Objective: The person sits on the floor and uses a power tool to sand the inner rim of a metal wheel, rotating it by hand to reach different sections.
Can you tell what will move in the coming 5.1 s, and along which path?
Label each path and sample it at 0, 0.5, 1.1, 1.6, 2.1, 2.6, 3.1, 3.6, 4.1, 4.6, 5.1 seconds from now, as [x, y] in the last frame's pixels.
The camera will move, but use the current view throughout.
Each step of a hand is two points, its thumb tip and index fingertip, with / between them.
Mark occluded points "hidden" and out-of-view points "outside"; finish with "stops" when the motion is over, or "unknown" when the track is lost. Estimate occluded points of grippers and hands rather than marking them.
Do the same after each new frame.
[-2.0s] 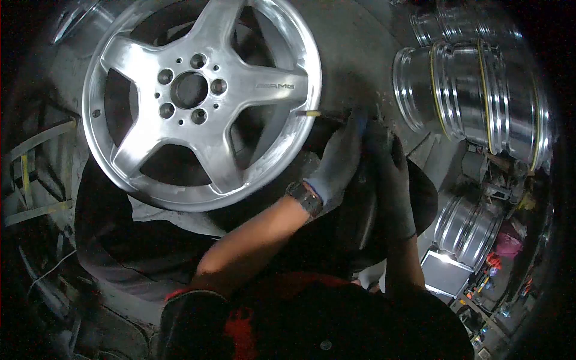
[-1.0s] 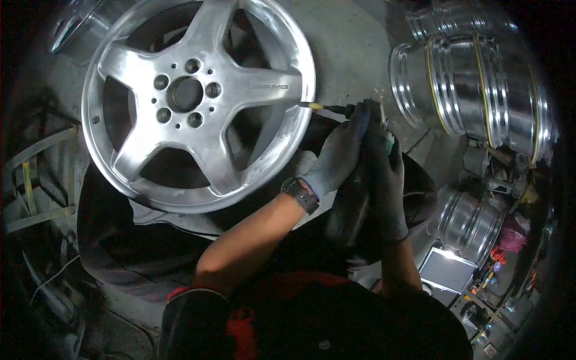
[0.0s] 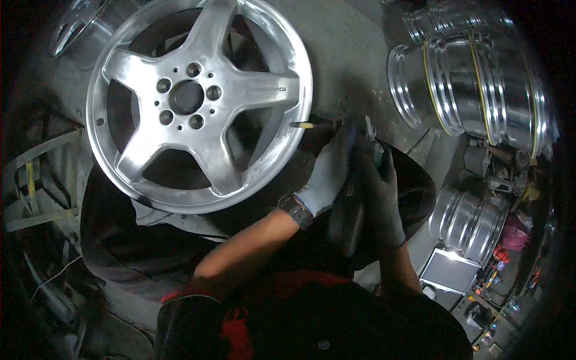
angle grinder with sanding bit: [359, 158] [353, 158] [353, 149] [347, 150] [343, 145] [335, 152] [328, 154] [325, 160] [328, 156] [330, 149] [334, 153]
left hand: [347, 123]/[361, 127] [335, 121]/[353, 122] [342, 112]/[352, 112] [328, 120]/[337, 115] [326, 111]/[344, 109] [316, 119]/[329, 109] [303, 121]/[322, 114] [299, 131]/[320, 121] [298, 128]/[322, 121] [307, 115]/[331, 114] [311, 121]/[332, 116]
right hand: [363, 149]/[368, 134] [351, 146]/[358, 133] [350, 139]/[362, 121] [341, 143]/[352, 124] [333, 140]/[352, 119] [326, 145]/[346, 121] [320, 151]/[342, 125] [313, 159]/[337, 132] [311, 156]/[337, 129] [322, 143]/[342, 120] [327, 145]/[345, 124]

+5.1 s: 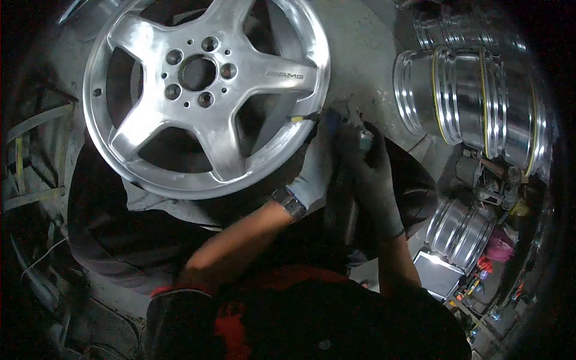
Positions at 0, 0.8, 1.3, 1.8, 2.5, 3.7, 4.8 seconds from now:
angle grinder with sanding bit: [348, 148] [340, 149] [353, 143] [347, 150] [344, 150] [356, 151] [371, 142]
left hand: [329, 113]/[349, 110] [317, 113]/[339, 111] [332, 107]/[350, 107] [328, 112]/[348, 111] [324, 114]/[346, 112] [339, 116]/[353, 117] [360, 103]/[376, 114]
right hand: [344, 139]/[361, 120] [331, 145]/[356, 120] [345, 139]/[366, 120] [339, 145]/[362, 122] [338, 143]/[357, 123] [354, 147]/[361, 131] [371, 131]/[374, 121]

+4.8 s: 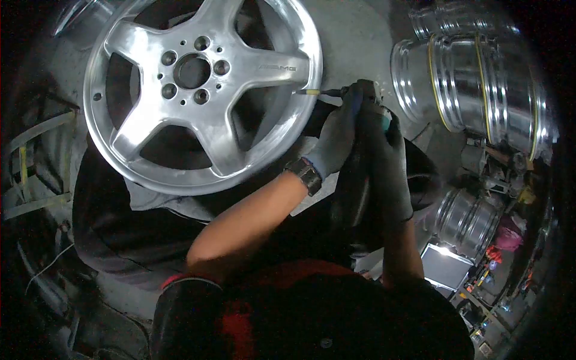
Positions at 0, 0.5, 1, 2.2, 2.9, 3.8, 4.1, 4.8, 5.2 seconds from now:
angle grinder with sanding bit: [367, 128] [374, 128] [374, 131] [396, 135] [294, 213] [295, 234] [290, 227] [292, 209] [290, 208]
left hand: [352, 89]/[371, 100] [356, 92]/[376, 111] [354, 94]/[381, 109] [390, 137]/[392, 101] [271, 232]/[275, 205] [244, 207]/[272, 203] [238, 204]/[265, 200] [237, 187]/[264, 185] [241, 187]/[266, 185]
right hand: [365, 116]/[369, 107] [376, 113]/[371, 106] [372, 120]/[374, 110] [349, 158]/[374, 121] [291, 227]/[275, 211] [296, 248]/[260, 234] [290, 231]/[254, 226] [296, 213]/[261, 204] [296, 209]/[262, 201]

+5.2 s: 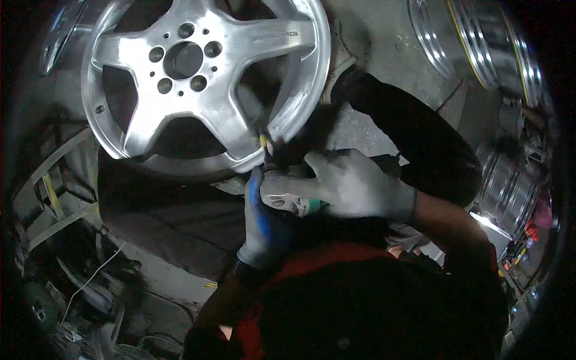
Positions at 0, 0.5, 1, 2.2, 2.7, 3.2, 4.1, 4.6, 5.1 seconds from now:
angle grinder with sanding bit: [311, 189] [315, 183] [311, 188] [308, 194] [306, 202] [309, 207] [304, 213] [317, 210] [315, 211]
left hand: [255, 171]/[283, 165] [260, 160]/[286, 151] [260, 170]/[282, 161] [248, 169]/[277, 161] [247, 174]/[276, 163] [251, 181]/[281, 175] [256, 197]/[276, 190] [281, 200]/[288, 186] [289, 201]/[288, 186]
right hand: [319, 189]/[276, 185] [321, 196]/[279, 172] [315, 201]/[274, 176] [314, 195]/[275, 180] [308, 198]/[275, 188] [316, 201]/[285, 193] [309, 209]/[283, 203] [321, 206]/[286, 201] [321, 210]/[280, 205]

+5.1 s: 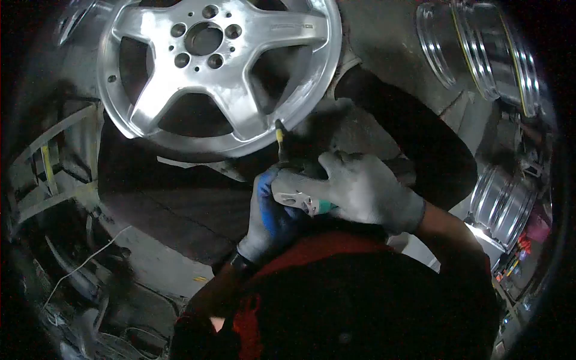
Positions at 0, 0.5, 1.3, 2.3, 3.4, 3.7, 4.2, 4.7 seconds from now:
left hand: [294, 181]/[293, 168] [275, 178]/[287, 170] [288, 180]/[288, 166] [283, 178]/[293, 167] [275, 171]/[292, 168] [266, 168]/[290, 168] [290, 173]/[299, 158] [284, 168]/[294, 160]
right hand: [326, 189]/[287, 179] [316, 202]/[278, 188] [319, 201]/[278, 181] [323, 201]/[288, 181] [323, 200]/[287, 180] [318, 205]/[281, 183] [322, 195]/[287, 176] [323, 194]/[287, 176]

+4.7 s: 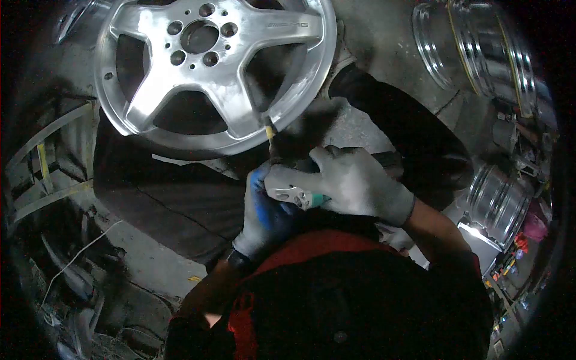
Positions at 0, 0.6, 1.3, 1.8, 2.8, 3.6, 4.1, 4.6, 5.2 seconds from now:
angle grinder with sanding bit: [313, 184] [320, 179] [317, 177] [322, 172] [322, 167] [318, 167] [323, 162] [315, 163] [314, 158]
left hand: [277, 166]/[288, 157] [280, 166]/[290, 158] [288, 166]/[285, 152] [296, 170]/[289, 149] [308, 173]/[290, 143] [283, 151]/[294, 138] [309, 165]/[289, 136] [273, 145]/[292, 134] [292, 152]/[291, 134]
right hand: [317, 191]/[280, 173] [323, 191]/[288, 162] [318, 188]/[283, 161] [321, 185]/[289, 154] [321, 179]/[292, 149] [319, 182]/[289, 149] [323, 176]/[294, 141] [313, 179]/[285, 141] [317, 174]/[285, 133]

